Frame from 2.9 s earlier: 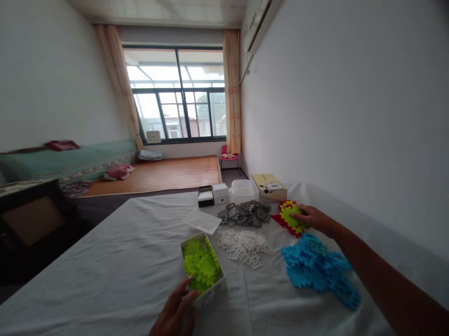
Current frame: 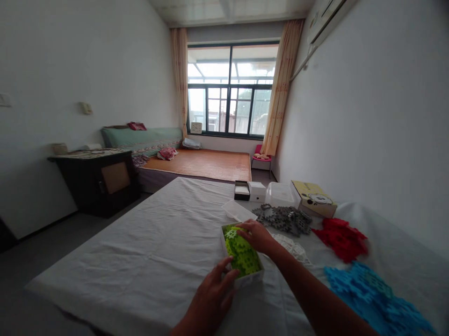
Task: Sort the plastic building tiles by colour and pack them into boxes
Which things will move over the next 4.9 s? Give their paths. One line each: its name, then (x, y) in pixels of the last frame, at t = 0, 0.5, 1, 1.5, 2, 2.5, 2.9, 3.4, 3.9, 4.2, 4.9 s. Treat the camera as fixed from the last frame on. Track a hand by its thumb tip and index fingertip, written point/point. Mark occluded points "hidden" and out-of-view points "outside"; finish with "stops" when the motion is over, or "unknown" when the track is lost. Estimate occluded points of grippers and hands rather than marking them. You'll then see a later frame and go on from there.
white rectangular box: (242, 255) (242, 255) (242, 255) (242, 255) (242, 255) (242, 255) (242, 255) (242, 255) (231, 259) (249, 255) outside
white moulded plastic lid: (239, 211) (239, 211) (239, 211) (249, 203) (243, 245) (241, 249) (241, 249) (234, 242) (233, 244) (254, 243) outside
left hand: (226, 293)/(239, 273) (226, 288)/(234, 265) (227, 292)/(240, 272) (226, 291)/(235, 264) (225, 285)/(227, 256) (223, 285)/(235, 253) (215, 277)/(226, 251) (220, 275)/(232, 256) (214, 279)/(223, 263) (217, 276)/(225, 263) unknown
right hand: (238, 232)/(235, 231) (242, 262)/(237, 247) (252, 229)/(247, 224) (256, 213)/(257, 214) (265, 260)/(261, 256) (265, 266)/(261, 261) (264, 265)/(264, 275) (234, 263)/(234, 235) (237, 274)/(241, 233) (265, 276)/(266, 237) outside

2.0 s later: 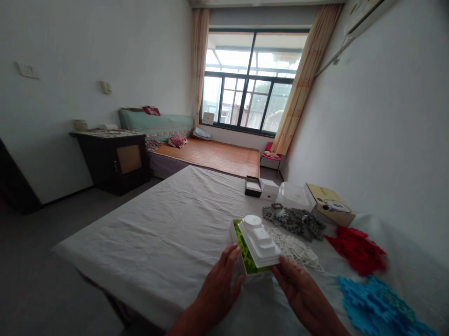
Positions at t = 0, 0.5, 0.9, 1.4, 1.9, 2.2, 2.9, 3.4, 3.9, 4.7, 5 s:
white rectangular box: (248, 261) (248, 261) (248, 261) (248, 261) (244, 252) (265, 252) outside outside stops
white moulded plastic lid: (259, 241) (258, 245) (256, 245) (251, 237) (250, 239) (275, 242) outside outside stops
black box: (253, 188) (253, 188) (253, 188) (253, 188) (253, 188) (253, 188) (253, 188) (253, 188) (253, 188) (250, 188) (245, 206)
flat white lid: (253, 186) (253, 186) (253, 186) (253, 186) (253, 186) (253, 186) (253, 186) (253, 186) (253, 186) (250, 185) (245, 204)
left hand: (237, 277)/(242, 249) (234, 276)/(248, 248) (227, 267)/(239, 244) (232, 267)/(245, 250) (225, 269)/(236, 255) (228, 267)/(237, 255) unknown
right hand: (282, 260)/(277, 254) (282, 266)/(276, 260) (278, 264)/(276, 274) (247, 257)/(248, 229) (248, 268)/(256, 228) (278, 275)/(285, 237) outside (440, 291)/(443, 271) (283, 214)/(281, 204) (253, 190)/(251, 191) (250, 214)/(245, 211)

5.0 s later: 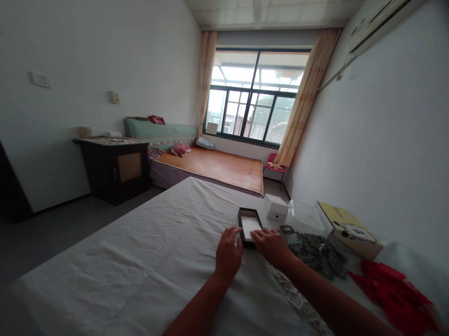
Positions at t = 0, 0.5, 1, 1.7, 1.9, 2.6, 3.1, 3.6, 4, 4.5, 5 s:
black box: (250, 228) (254, 267) (254, 265) (255, 265) (255, 267) (256, 267) (257, 269) (256, 268) (253, 270) stops
flat white lid: (250, 226) (270, 266) outside stops
bunch of white tiles: (298, 299) (298, 299) (298, 299) (311, 292) (312, 291) (295, 262) (259, 280) stops
bunch of white tiles: (281, 279) (281, 279) (281, 279) (281, 279) (281, 279) (281, 279) (281, 279) (281, 279) (286, 279) (303, 282) (296, 253)
right hand: (257, 240)/(252, 236) (306, 292)/(296, 273) outside (307, 296)/(304, 278) (313, 292)/(305, 276) (291, 263)/(286, 252) (278, 254)/(270, 244) (314, 295)/(306, 274) (276, 288)/(266, 263) (299, 282)/(291, 275) (291, 253)/(289, 249)

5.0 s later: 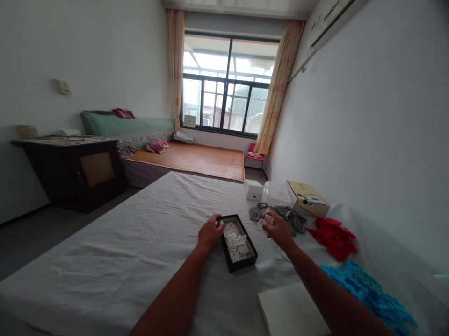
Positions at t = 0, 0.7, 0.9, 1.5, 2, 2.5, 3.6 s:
black box: (237, 243) (237, 243) (236, 242) (236, 242) (236, 243) (237, 243) (238, 256)
flat white lid: (293, 312) (293, 312) (293, 312) (293, 312) (293, 312) (293, 312) (241, 241)
bunch of white tiles: (267, 221) (236, 236) (236, 236) (236, 236) (236, 236) (236, 236) hidden
white lattice tile: (283, 252) (280, 248) (287, 252) (290, 246) (294, 243) (251, 229) hidden
right hand: (263, 222)/(262, 219) (275, 250)/(268, 239) (287, 261)/(278, 249) (289, 250)/(282, 245) (292, 252)/(294, 249) (245, 233)/(249, 231) (242, 255)/(244, 240)

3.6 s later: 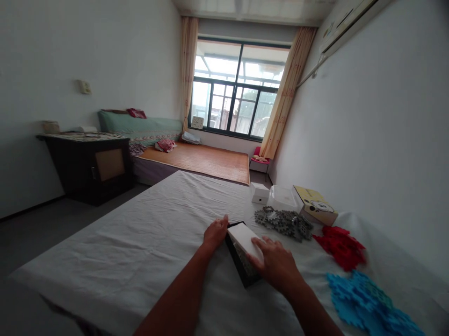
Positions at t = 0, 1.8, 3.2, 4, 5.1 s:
black box: (243, 257) hidden hidden outside outside
flat white lid: (247, 242) hidden hidden outside outside
white phone box base: (260, 199) (260, 199) (231, 227) (249, 250) (247, 246)
white phone box lid: (260, 190) (260, 190) (235, 216) (309, 254) (300, 270)
bunch of blue tiles: (365, 296) (365, 296) (365, 296) (365, 296) (354, 284)
left hand: (228, 220)/(229, 225) (254, 225)/(254, 225) (224, 210)/(221, 199) (230, 244)/(232, 235) (232, 241)/(230, 240)

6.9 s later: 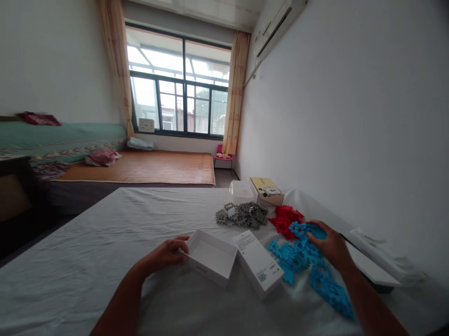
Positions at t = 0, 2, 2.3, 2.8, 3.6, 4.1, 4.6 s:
bunch of blue tiles: (307, 231) (212, 258) stops
small bunch of blue tiles: (286, 257) (284, 256) (282, 255) (279, 252) (202, 245) (201, 248) (207, 246)
left hand: (189, 260)/(188, 257) (193, 267)/(199, 231) (194, 267)/(199, 231) (193, 267)/(199, 231) (192, 273)/(199, 233) (193, 272)/(199, 233) (193, 268)/(197, 228)
right hand: (308, 233)/(307, 223) (291, 274)/(276, 248) (286, 272)/(276, 248) (285, 262)/(273, 245) (206, 258)/(201, 235) (209, 264)/(204, 259) (222, 259)/(216, 257)

